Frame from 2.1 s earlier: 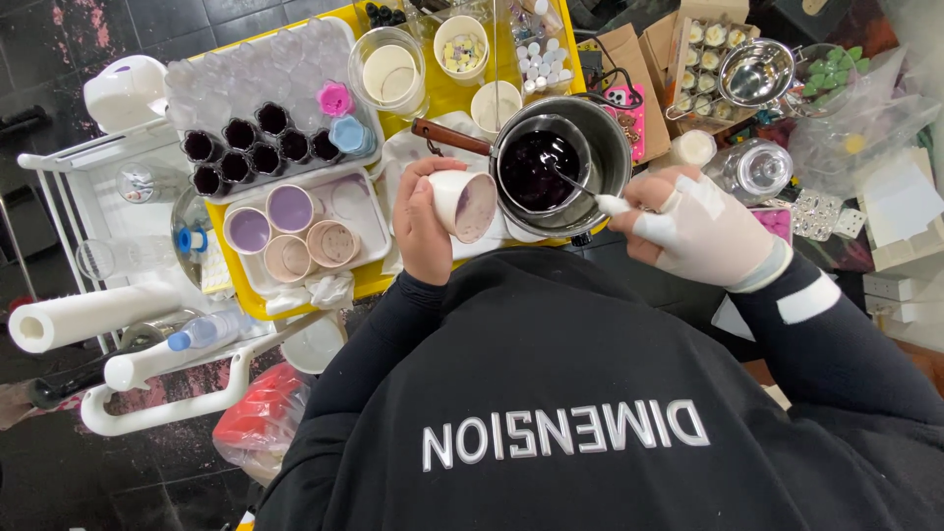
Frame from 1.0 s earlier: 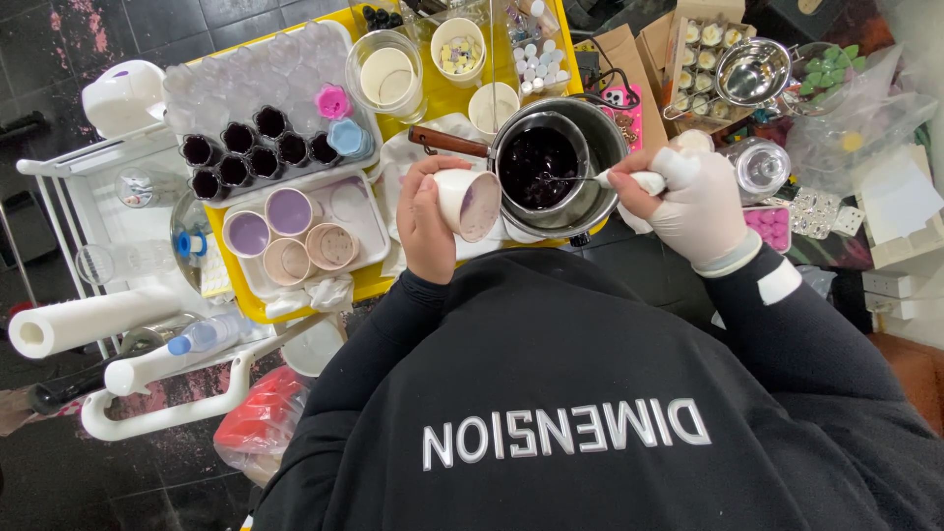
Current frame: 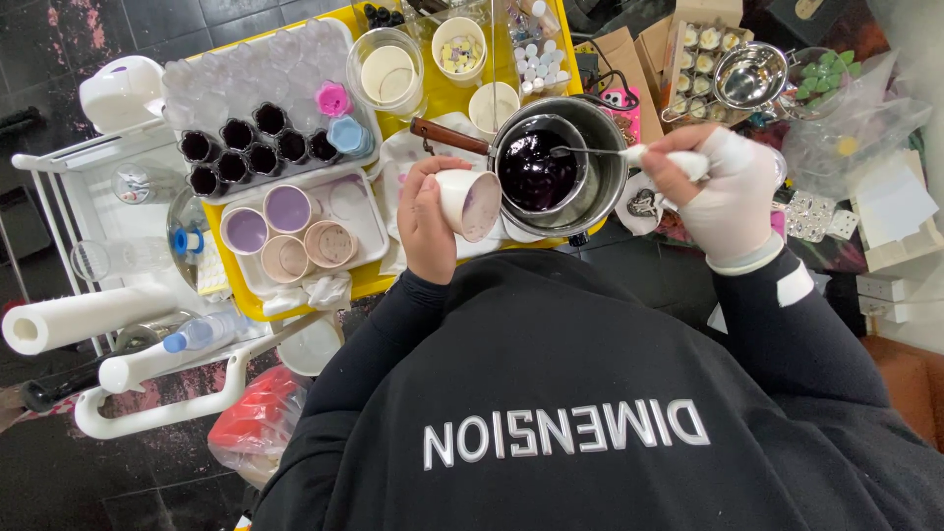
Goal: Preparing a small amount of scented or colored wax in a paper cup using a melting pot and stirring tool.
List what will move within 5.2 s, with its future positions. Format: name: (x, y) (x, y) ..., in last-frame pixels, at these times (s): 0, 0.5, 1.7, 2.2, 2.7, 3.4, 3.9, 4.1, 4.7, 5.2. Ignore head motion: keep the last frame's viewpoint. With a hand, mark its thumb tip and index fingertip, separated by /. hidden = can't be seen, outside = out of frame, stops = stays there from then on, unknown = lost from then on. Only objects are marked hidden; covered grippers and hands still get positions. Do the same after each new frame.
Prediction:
white paper cup with purple wax residue: (469, 204) (472, 201) (474, 201) (502, 166) (532, 174) (543, 177) (539, 175) (538, 175) (523, 169) (517, 159)
metal stirring spatula with white handle: (630, 155) (618, 165) (608, 182) (665, 167) (657, 177) (646, 191) (648, 190) (634, 202) (650, 182) (644, 206)
left hand: (428, 180)/(454, 166) (431, 178)/(457, 164) (434, 179)/(460, 167) (453, 149)/(486, 134) (492, 134)/(526, 144) (514, 137)/(539, 143) (506, 136)/(533, 141) (502, 138)/(532, 138) (474, 142)/(510, 135) (466, 142)/(498, 129)
right hand: (646, 158)/(657, 152) (618, 169)/(636, 169) (614, 168)/(632, 168) (710, 172)/(721, 182) (688, 190)/(704, 185) (671, 207)/(687, 204) (683, 197)/(696, 199) (667, 207)/(682, 209) (708, 187)/(709, 192) (709, 204)/(705, 211)

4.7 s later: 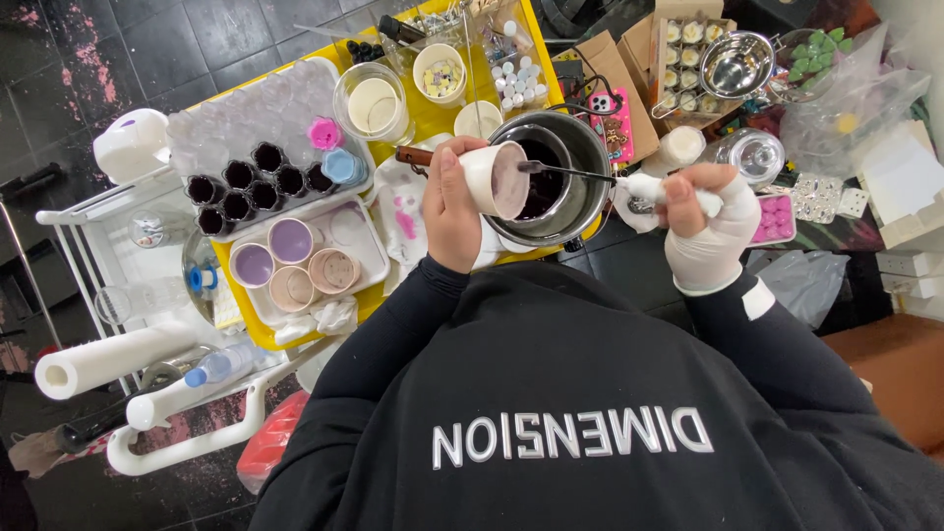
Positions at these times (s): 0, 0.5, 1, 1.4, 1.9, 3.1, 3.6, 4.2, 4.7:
white paper cup with purple wax residue: (496, 180) (489, 170) (489, 172) (495, 182) (495, 192) (479, 197) (467, 209) (460, 225) (440, 220)
metal stirring spatula with white handle: (622, 181) (618, 206) (636, 186) (553, 212) (528, 232) (513, 241) (527, 242) (527, 241) (532, 230)
left hand: (444, 158)/(480, 148) (437, 158)/(468, 143) (442, 161)/(460, 125) (437, 148)/(486, 141) (448, 159)/(487, 156) (426, 177)/(466, 162) (420, 206)/(446, 177) (402, 199)/(448, 190) (367, 203)/(418, 176)
right hand: (678, 182)/(681, 187) (681, 199)/(678, 206) (706, 183)/(701, 189) (561, 252)/(578, 242) (566, 279)/(541, 271) (517, 285)/(536, 277) (535, 265)/(548, 268) (530, 258)/(555, 264) (576, 213)/(583, 226)

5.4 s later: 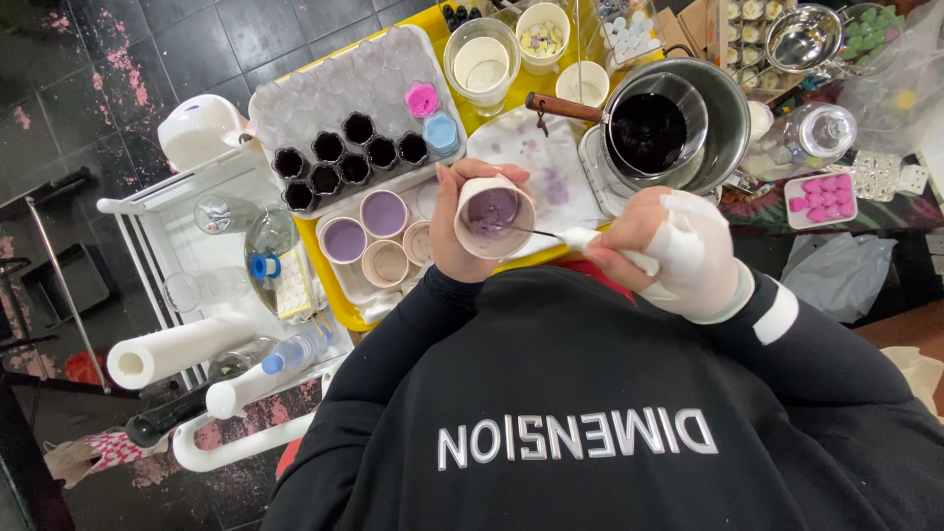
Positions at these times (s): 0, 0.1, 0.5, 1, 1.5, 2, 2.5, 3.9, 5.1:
white paper cup with purple wax residue: (494, 217) (496, 214) (499, 215) (503, 223) (506, 218) (503, 225) (493, 213) (502, 226) (525, 200)
metal stirring spatula with white handle: (569, 237) (583, 236) (580, 223) (582, 223) (601, 231) (582, 240) (591, 230) (584, 240) (615, 203)
left hand: (437, 171)/(489, 176) (437, 168)/(488, 174) (442, 170)/(496, 178) (449, 172)/(504, 188) (445, 168)/(501, 178) (443, 173)/(503, 184) (425, 179)/(480, 176) (447, 176)/(499, 183) (473, 161)/(518, 159)
right hand: (587, 250)/(608, 243) (600, 253)/(626, 245) (594, 245)/(618, 240) (606, 228)/(629, 229) (610, 263)/(635, 252) (607, 247)/(631, 246) (611, 248)/(637, 253) (612, 245)/(632, 245) (666, 175)/(664, 189)

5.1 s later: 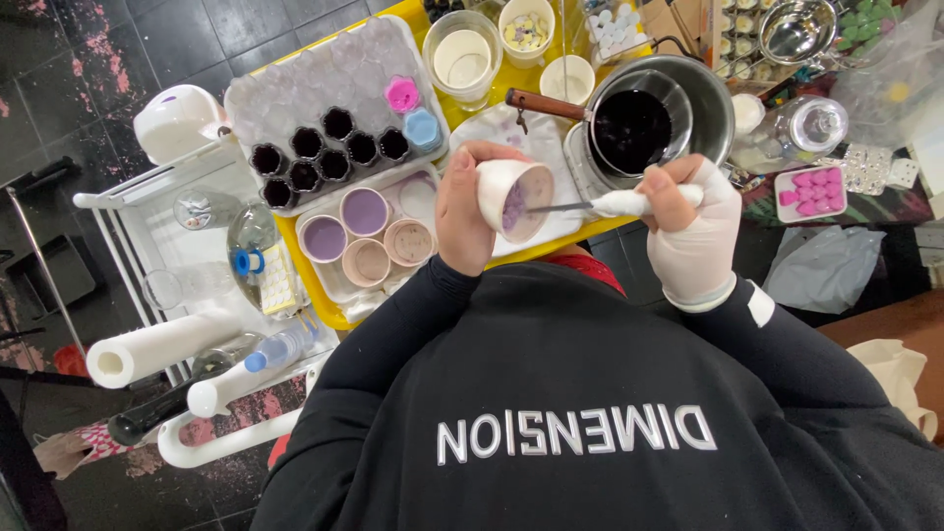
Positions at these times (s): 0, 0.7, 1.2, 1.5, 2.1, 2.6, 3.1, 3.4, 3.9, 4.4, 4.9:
white paper cup with purple wax residue: (513, 199) (603, 133) (602, 136) (600, 126) (529, 133) (487, 172) (490, 178) (487, 179) (486, 181) (491, 182) (494, 183)
metal stirring spatula with white handle: (605, 204) (666, 161) (669, 160) (660, 164) (628, 135) (629, 153) (650, 158) (623, 149) (647, 139) (635, 133) (644, 124)
left hand: (461, 159)/(507, 157) (590, 98)/(597, 93) (621, 125)/(606, 109) (599, 112)/(599, 93) (464, 96)/(518, 93) (418, 143)/(477, 136) (424, 149)/(477, 143) (418, 152)/(472, 142) (418, 153)/(470, 146) (424, 153)/(476, 147) (428, 153)/(481, 149)
right hand: (656, 176)/(654, 190) (691, 177)/(705, 173) (682, 186)/(699, 169) (669, 180)/(681, 163) (630, 144)/(648, 132) (655, 176)/(656, 155) (679, 175)/(682, 157) (650, 160)/(654, 143) (672, 135)/(680, 124) (661, 126)/(667, 119) (673, 112)/(679, 105)

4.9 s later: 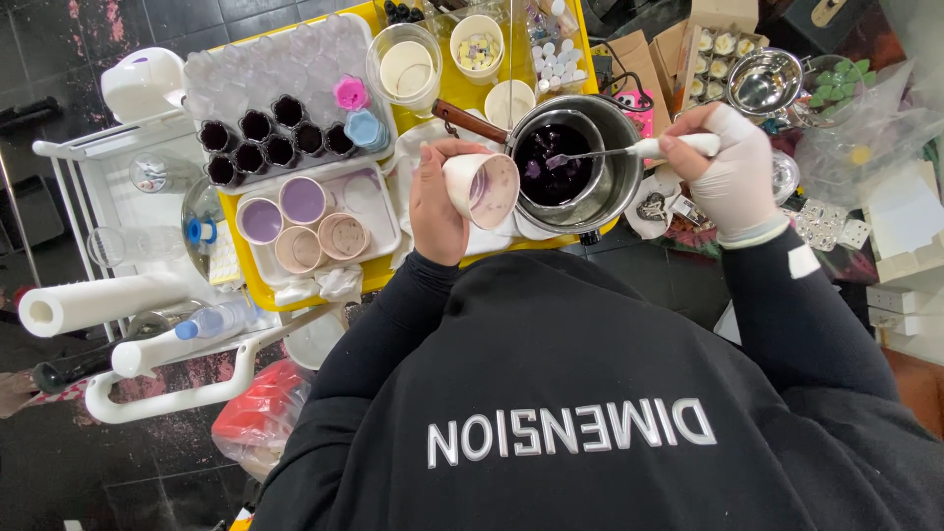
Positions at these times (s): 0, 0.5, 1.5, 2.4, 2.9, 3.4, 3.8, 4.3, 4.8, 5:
white paper cup with purple wax residue: (482, 189) (480, 190) (480, 190) (477, 194) (477, 194) (471, 202) (473, 204) (475, 212) (461, 213) (462, 212)
metal stirring spatula with white handle: (636, 149) (658, 154) (650, 141) (643, 158) (626, 144) (608, 158) (609, 139) (610, 146) (623, 147) (621, 157)
left hand: (419, 150)/(473, 152) (418, 150)/(472, 154) (418, 150)/(471, 153) (418, 156)/(467, 155) (415, 158)/(464, 158) (410, 168)/(456, 167) (415, 169)/(458, 168) (419, 173)/(474, 171) (420, 184)/(462, 166) (422, 186)/(463, 167)
right hand: (664, 141)/(670, 135) (686, 160)/(694, 144) (685, 137)/(692, 132) (664, 147)/(673, 154) (635, 140)/(650, 144) (623, 134)/(627, 138) (626, 123)/(632, 125) (630, 131)/(636, 130) (654, 149)/(654, 141) (645, 161)/(649, 151)

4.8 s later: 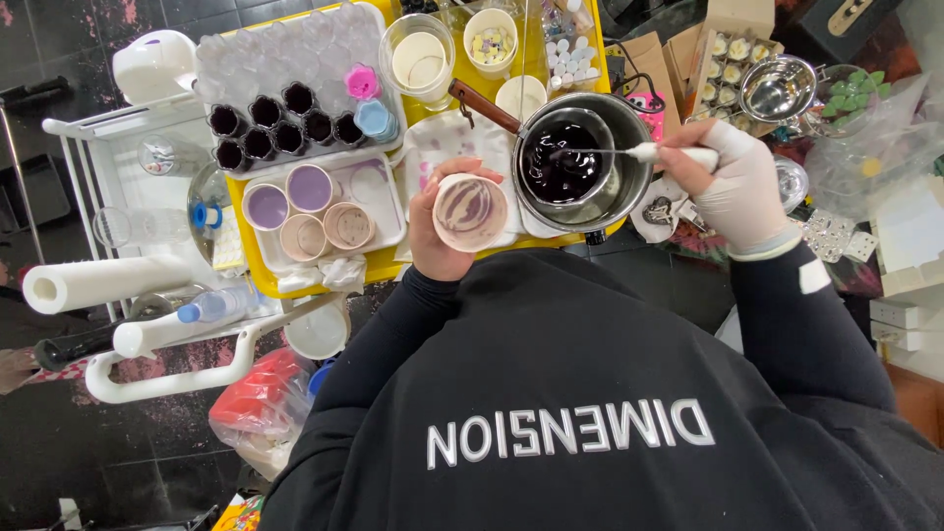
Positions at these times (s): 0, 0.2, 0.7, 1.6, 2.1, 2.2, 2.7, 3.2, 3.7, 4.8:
white paper cup with purple wax residue: (469, 212) (469, 211) (470, 212) (509, 149) (537, 170) (536, 177) (525, 179) (529, 186) (518, 188) (526, 200)
metal stirring spatula with white handle: (634, 152) (632, 162) (625, 160) (666, 144) (602, 200) (585, 221) (566, 225) (573, 223) (589, 234) (582, 238)
left hand: (429, 182)/(472, 165) (431, 183)/(472, 166) (430, 184)/(470, 169) (490, 129)/(496, 112) (493, 118)/(554, 123) (495, 121)/(554, 132) (483, 134)/(530, 140) (483, 145)/(530, 148) (453, 155)/(508, 143) (473, 156)/(525, 155)
right hand: (666, 155)/(666, 147) (656, 166)/(660, 156) (648, 160)/(652, 150) (725, 119)/(722, 130) (602, 238)/(627, 219) (585, 275)/(602, 252) (573, 290)/(578, 264) (582, 277)/(590, 257) (585, 278)/(604, 264) (585, 294)/(598, 278)

